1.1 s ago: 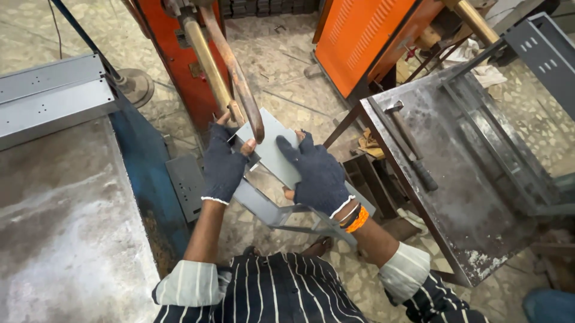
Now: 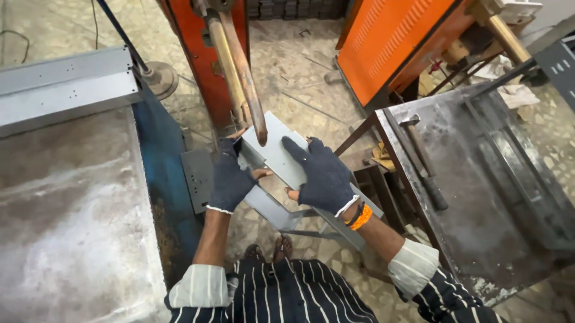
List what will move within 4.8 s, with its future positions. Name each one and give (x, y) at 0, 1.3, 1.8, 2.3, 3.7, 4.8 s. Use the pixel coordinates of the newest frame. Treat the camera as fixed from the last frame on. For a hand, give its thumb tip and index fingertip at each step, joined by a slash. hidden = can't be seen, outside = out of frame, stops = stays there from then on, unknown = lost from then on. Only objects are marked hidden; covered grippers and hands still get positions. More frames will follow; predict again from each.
left hand: (271, 171)/(245, 132) (272, 164)/(245, 142) (271, 164)/(250, 140) (272, 165)/(253, 140) (259, 168)/(245, 152) (268, 169)/(245, 139)
right hand: (287, 194)/(285, 141) (296, 198)/(293, 145) (291, 198)/(291, 143) (282, 193)/(288, 132) (283, 190)/(284, 138) (279, 185)/(278, 133)

